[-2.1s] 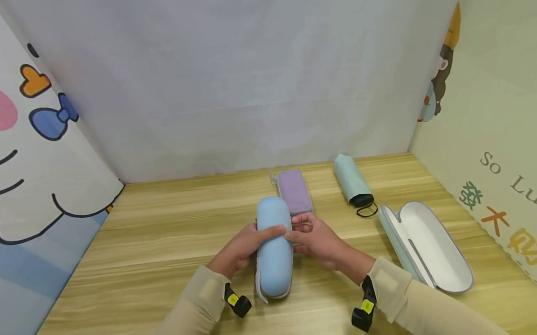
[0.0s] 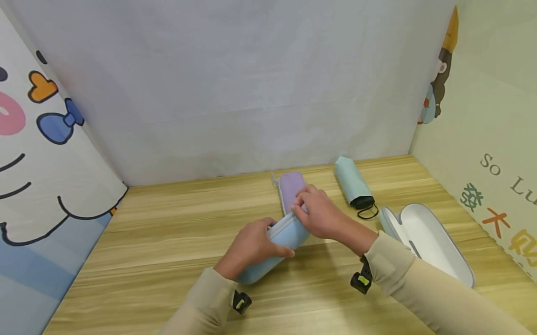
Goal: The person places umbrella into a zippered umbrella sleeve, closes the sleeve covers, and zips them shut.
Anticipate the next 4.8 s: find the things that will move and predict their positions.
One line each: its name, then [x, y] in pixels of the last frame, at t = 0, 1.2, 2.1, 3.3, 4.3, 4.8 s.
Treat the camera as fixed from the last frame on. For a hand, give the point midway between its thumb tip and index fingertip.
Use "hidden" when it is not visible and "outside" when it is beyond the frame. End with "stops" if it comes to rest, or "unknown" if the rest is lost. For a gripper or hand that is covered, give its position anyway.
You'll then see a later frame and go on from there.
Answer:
light blue zippered case: [274, 248] [268, 248] [274, 233] [263, 206] [249, 220] [232, 238]
left hand: [282, 237] [277, 238] [279, 212] [249, 193] [239, 201] [227, 216]
right hand: [291, 208] [303, 214] [301, 223] [288, 242] [293, 252] [339, 229]

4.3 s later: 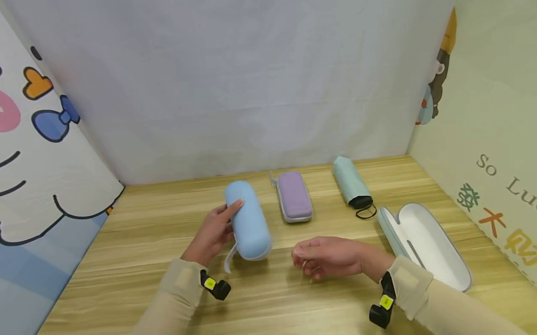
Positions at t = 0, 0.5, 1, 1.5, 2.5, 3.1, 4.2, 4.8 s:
light blue zippered case: [248, 220] [230, 238] [223, 240] [220, 241] [215, 241] stops
mint green zippered case: [421, 249] [421, 249] [421, 249] [421, 249] [419, 249] [370, 267] [318, 282] [318, 282]
left hand: [238, 200] [225, 215] [216, 219] [211, 218] [208, 211] [230, 201] [244, 219] [242, 221]
right hand: [292, 252] [338, 228] [381, 188] [387, 183] [399, 205] [360, 217] [331, 186] [339, 176]

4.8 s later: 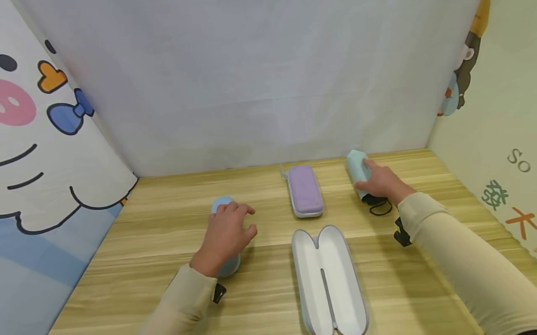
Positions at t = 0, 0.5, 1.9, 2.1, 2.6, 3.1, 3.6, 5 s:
mint green zippered case: [328, 281] [328, 281] [334, 276] [328, 268] [331, 265] [332, 264] [331, 262] [325, 243]
mint green folded umbrella: [364, 177] [366, 183] [325, 227] [323, 236] [327, 251] [327, 253] [331, 250] hidden
left hand: [252, 216] [267, 218] [294, 248] [294, 246] [294, 247] [294, 248] [297, 240] [297, 219]
right hand: [352, 171] [353, 174] [320, 216] [320, 230] [320, 245] [321, 250] [324, 236] [323, 230]

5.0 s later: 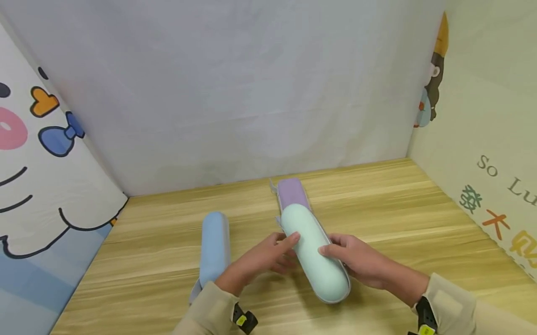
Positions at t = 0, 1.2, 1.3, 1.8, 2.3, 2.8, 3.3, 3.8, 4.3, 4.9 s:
mint green zippered case: [315, 252] [279, 222] [276, 220] [274, 216] [272, 214] [273, 220] [286, 235] [292, 249] [294, 267] [309, 288]
left hand: [287, 229] [277, 209] [274, 207] [274, 204] [268, 201] [265, 203] [281, 215] [288, 217] [300, 237] [316, 261]
right hand: [312, 239] [300, 258] [298, 259] [295, 251] [297, 249] [309, 236] [305, 233] [314, 216] [319, 216] [314, 232]

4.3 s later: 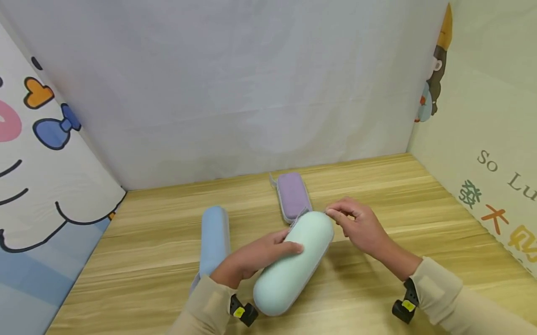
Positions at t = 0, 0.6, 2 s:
mint green zippered case: [294, 262] [309, 282] hidden
left hand: [300, 232] [316, 256] unknown
right hand: [319, 211] [314, 227] unknown

